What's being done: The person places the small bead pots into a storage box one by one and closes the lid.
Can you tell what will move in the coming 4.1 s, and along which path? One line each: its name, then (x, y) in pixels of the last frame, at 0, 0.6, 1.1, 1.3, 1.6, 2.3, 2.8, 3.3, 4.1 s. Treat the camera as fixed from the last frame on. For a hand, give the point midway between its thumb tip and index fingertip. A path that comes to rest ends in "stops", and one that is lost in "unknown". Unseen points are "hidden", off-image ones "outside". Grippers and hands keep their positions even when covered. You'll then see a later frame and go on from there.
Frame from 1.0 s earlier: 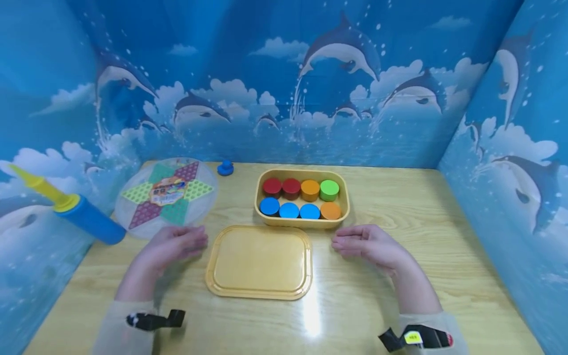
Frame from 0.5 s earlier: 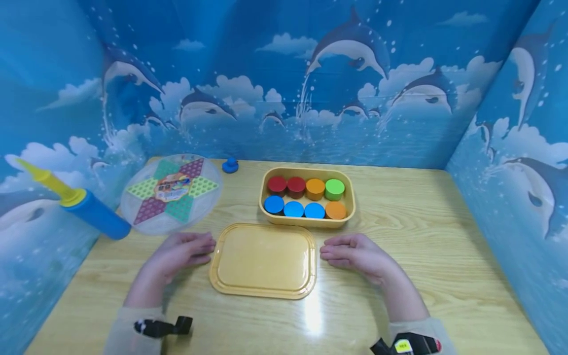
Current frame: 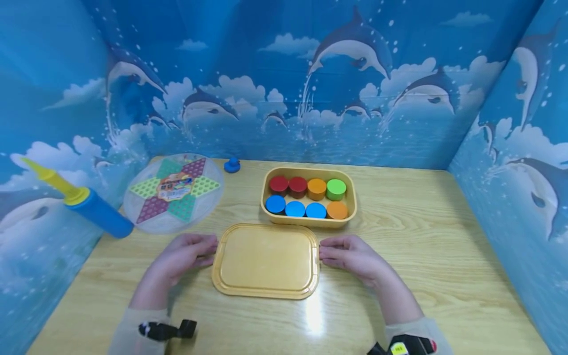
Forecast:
yellow plastic box lid: (266, 260) (267, 264) (263, 263) (263, 260) (262, 258) (279, 223) (303, 183) (314, 176) (314, 185)
left hand: (214, 239) (218, 243) (216, 238) (216, 240) (214, 237) (226, 200) (240, 166) (256, 178) (265, 182)
right hand: (321, 248) (315, 251) (309, 253) (310, 253) (311, 252) (334, 218) (364, 177) (375, 170) (359, 183)

